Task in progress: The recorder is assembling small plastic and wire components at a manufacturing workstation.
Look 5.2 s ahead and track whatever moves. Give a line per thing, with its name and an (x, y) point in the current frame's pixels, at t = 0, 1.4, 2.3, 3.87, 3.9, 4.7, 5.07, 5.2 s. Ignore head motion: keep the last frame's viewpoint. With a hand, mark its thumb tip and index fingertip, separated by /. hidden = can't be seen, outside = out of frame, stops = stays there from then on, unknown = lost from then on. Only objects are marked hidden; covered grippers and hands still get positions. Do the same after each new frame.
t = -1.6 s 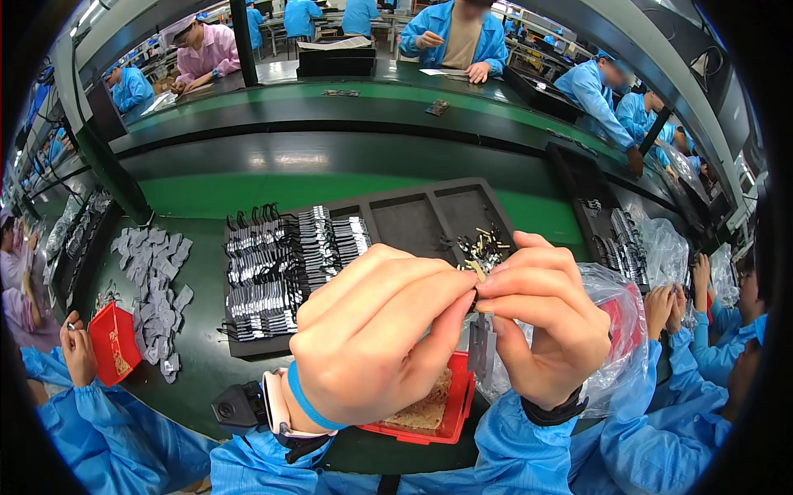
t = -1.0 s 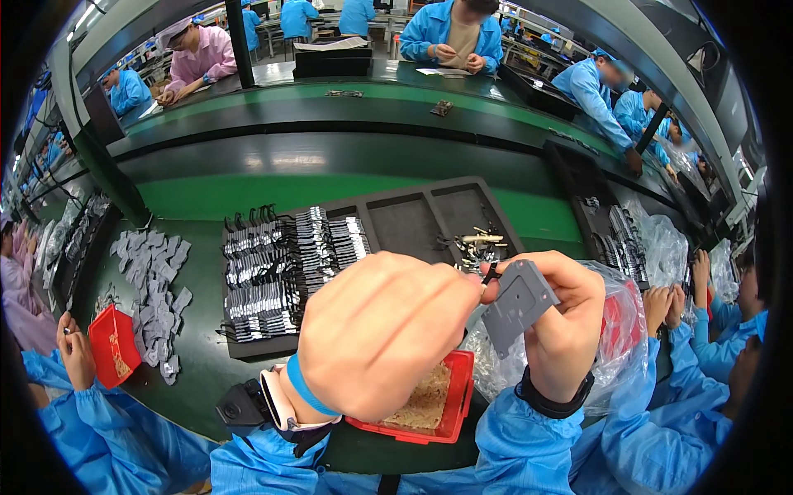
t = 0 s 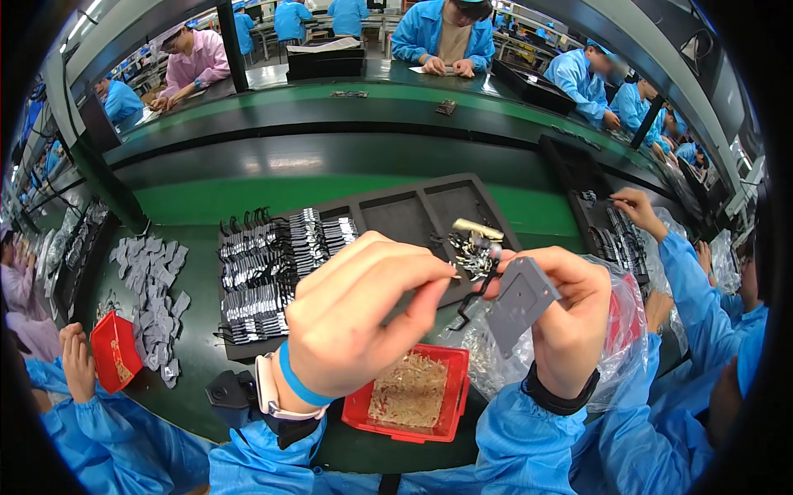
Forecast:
gray plastic plate: (520, 303) (560, 266) (425, 306) (389, 333) (387, 332) (361, 319) (438, 331) (436, 334)
black flex cable with metal ends: (483, 282) (540, 239) (402, 291) (416, 327) (414, 324) (381, 299) (449, 325) (441, 333)
left hand: (423, 281)/(440, 268) (426, 375)/(429, 367) (406, 338)/(420, 290) (437, 360)/(403, 328) (435, 356)/(397, 326) (408, 332)/(378, 302) (418, 344)/(402, 305) (414, 342)/(415, 313)
right hand: (511, 278)/(503, 257) (562, 247)/(551, 228) (486, 333)/(502, 301) (430, 362)/(431, 340) (427, 363)/(428, 339) (398, 359)/(417, 328) (447, 340)/(470, 311) (439, 345)/(459, 312)

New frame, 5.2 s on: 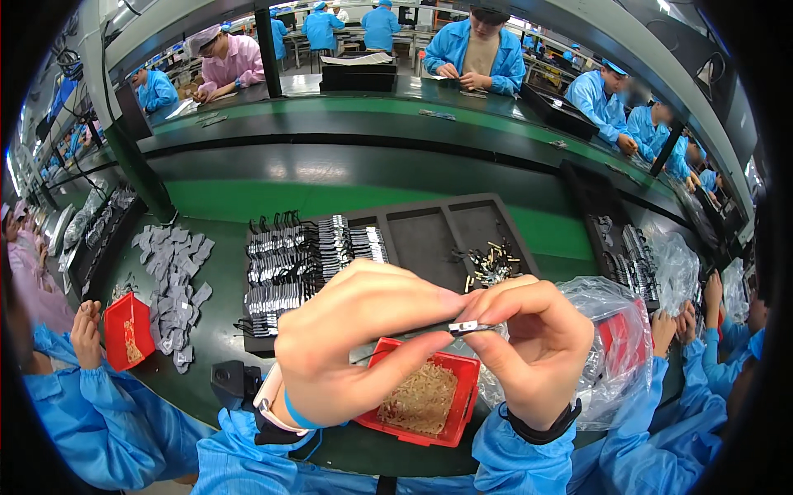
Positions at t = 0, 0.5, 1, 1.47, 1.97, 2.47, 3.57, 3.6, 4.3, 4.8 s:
gray plastic plate: (456, 328) (478, 315) (495, 315) (472, 331) (564, 339) (543, 323) (477, 330) (477, 330) hidden hidden
black flex cable with metal ends: (461, 327) (465, 328) (486, 342) (466, 354) (557, 360) (543, 346) (475, 329) (474, 329) hidden hidden
left hand: (436, 334)/(441, 304) (428, 328)/(432, 304) (455, 355)/(458, 325) (427, 337)/(438, 325) (441, 371)/(448, 363) (423, 378)/(420, 374) (424, 340)/(458, 307) (424, 340)/(458, 307) (434, 331)/(456, 314) (434, 339)/(456, 333)
right hand: (457, 340)/(478, 310) (465, 334)/(481, 300) (488, 320)/(492, 294) (463, 335)/(463, 317) (557, 342)/(553, 328) (545, 325)/(540, 310) (467, 337)/(469, 318) (467, 338)/(470, 318) (471, 338)/(472, 321) (473, 342)/(471, 323)

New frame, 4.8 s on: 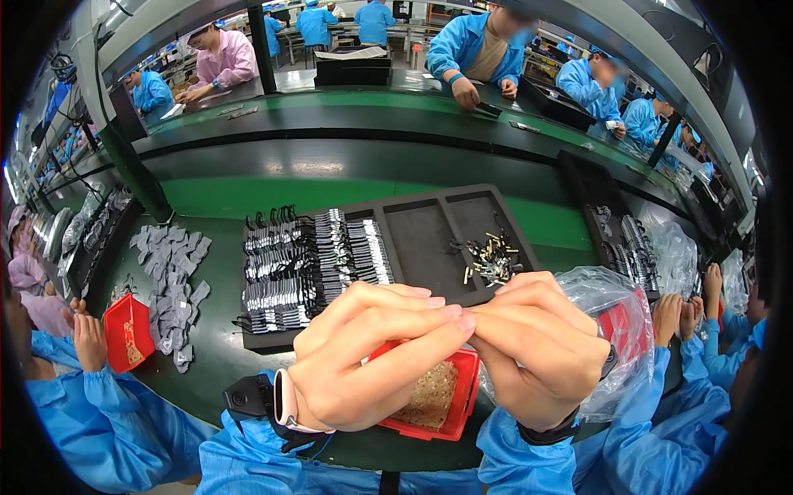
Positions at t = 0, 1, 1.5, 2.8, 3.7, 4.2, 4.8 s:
gray plastic plate: hidden (493, 330) (486, 326) (372, 210) hidden hidden hidden
left hand: (435, 331)/(457, 325) (449, 349)/(457, 332) (437, 340)/(455, 333) (368, 197)/(369, 191) (356, 222)/(368, 213) stops
right hand: (474, 333)/(472, 314) (459, 339)/(474, 314) (452, 335)/(468, 313) (626, 254)/(626, 207) (646, 270)/(642, 228) (641, 270)/(635, 235) (639, 269)/(634, 243)

